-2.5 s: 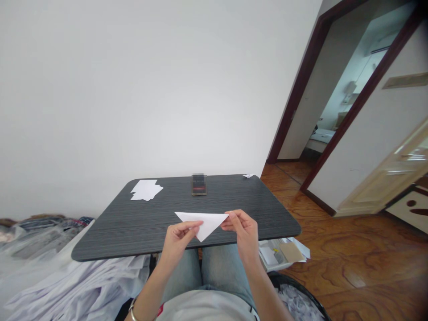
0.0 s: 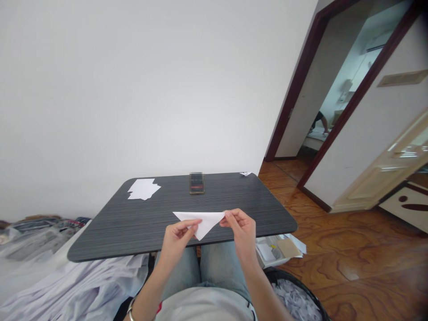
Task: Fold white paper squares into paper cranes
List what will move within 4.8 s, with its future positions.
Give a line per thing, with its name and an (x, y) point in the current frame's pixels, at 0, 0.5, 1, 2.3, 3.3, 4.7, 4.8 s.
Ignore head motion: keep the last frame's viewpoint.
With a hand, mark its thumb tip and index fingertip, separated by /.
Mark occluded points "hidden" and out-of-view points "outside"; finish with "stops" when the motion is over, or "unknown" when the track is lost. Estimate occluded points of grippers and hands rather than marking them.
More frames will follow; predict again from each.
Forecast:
white paper folded into a triangle: (201, 221) (201, 222) (200, 221) (200, 222) (193, 215) (200, 219) (200, 218)
left hand: (199, 227)/(202, 222) (198, 227)/(201, 222) (198, 227)/(201, 222) (199, 228)/(202, 223) (193, 219)/(189, 212) (197, 221)/(195, 210) (195, 221)/(192, 210)
right hand: (226, 211)/(223, 216) (231, 209)/(228, 217) (222, 214)/(220, 213) (222, 212)/(214, 219) (210, 222)/(205, 228) (216, 216)/(215, 222) (215, 218)/(215, 224)

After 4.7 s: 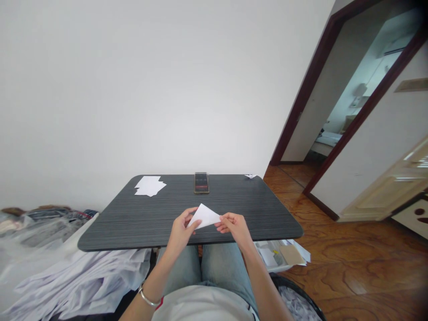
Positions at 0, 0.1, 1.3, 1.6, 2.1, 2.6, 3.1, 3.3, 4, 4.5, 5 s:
left hand: (201, 220)/(199, 209) (199, 219)/(197, 208) (211, 253)/(210, 228) (212, 254)/(210, 228) (210, 252)/(211, 229) (207, 249)/(210, 230) (202, 246)/(203, 227) (200, 247)/(205, 231) (199, 248)/(206, 231) (196, 248)/(205, 231) (194, 246)/(199, 230)
right hand: (220, 216)/(218, 221) (218, 217)/(218, 224) (219, 227)/(220, 234) (220, 225)/(222, 234) (217, 238)/(208, 223) (214, 246)/(206, 228) (209, 247)/(205, 229) stops

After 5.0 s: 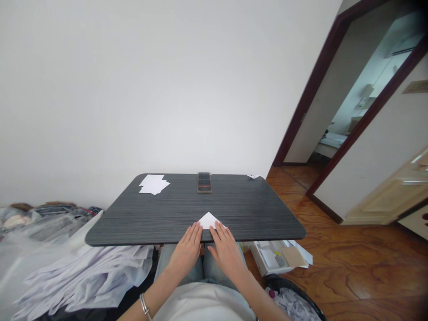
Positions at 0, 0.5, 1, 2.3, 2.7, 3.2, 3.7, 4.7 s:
left hand: (197, 243)/(203, 228) (187, 243)/(192, 228) (186, 243)/(187, 225) (206, 244)/(213, 229) (200, 243)/(209, 227) (194, 242)/(204, 227) (198, 244)/(209, 228) (181, 243)/(190, 229)
right hand: (210, 245)/(210, 227) (221, 244)/(222, 227) (225, 244)/(226, 228) (216, 245)/(217, 228) (221, 244)/(223, 228) (221, 246)/(224, 228) (209, 248)/(211, 228) (210, 247)/(211, 228)

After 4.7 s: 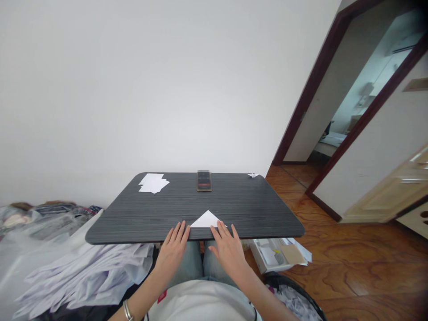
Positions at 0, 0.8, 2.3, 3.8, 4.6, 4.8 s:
left hand: (181, 242)/(189, 228) (196, 242)/(207, 228) (190, 240)/(191, 227) (201, 226)/(208, 219) stops
right hand: (209, 245)/(211, 226) (209, 247)/(209, 226) (220, 240)/(222, 228) (215, 227)/(217, 208) unknown

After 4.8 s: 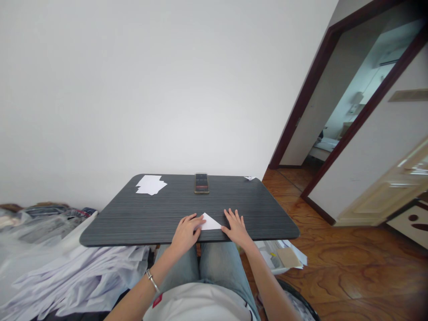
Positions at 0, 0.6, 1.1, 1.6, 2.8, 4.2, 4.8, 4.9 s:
left hand: (198, 228)/(206, 222) (205, 228)/(207, 221) (201, 228)/(208, 221) (195, 228)/(204, 218) (207, 229)/(207, 224) (208, 227)/(211, 226) (190, 229)/(196, 225) (189, 230)/(196, 226)
right hand: (224, 227)/(225, 210) (210, 228)/(214, 209) (215, 228)/(217, 209) unknown

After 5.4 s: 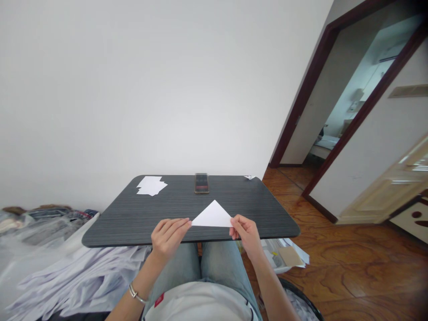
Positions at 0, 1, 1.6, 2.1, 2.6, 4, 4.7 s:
white paper folded into a triangle: (214, 217) (208, 217) (210, 218) (208, 225) (204, 228) (208, 219) (210, 217)
left hand: (186, 227)/(191, 226) (195, 221)/(197, 213) (197, 222)/(198, 213) (195, 222)/(203, 216) (204, 231)/(209, 223) (196, 225)/(193, 228) (196, 221)/(190, 227)
right hand: (230, 219)/(232, 232) (240, 217)/(228, 217) (227, 224)/(224, 219) (221, 225)/(219, 229) (221, 227)/(218, 231) (219, 226)/(216, 228) (224, 221)/(222, 228)

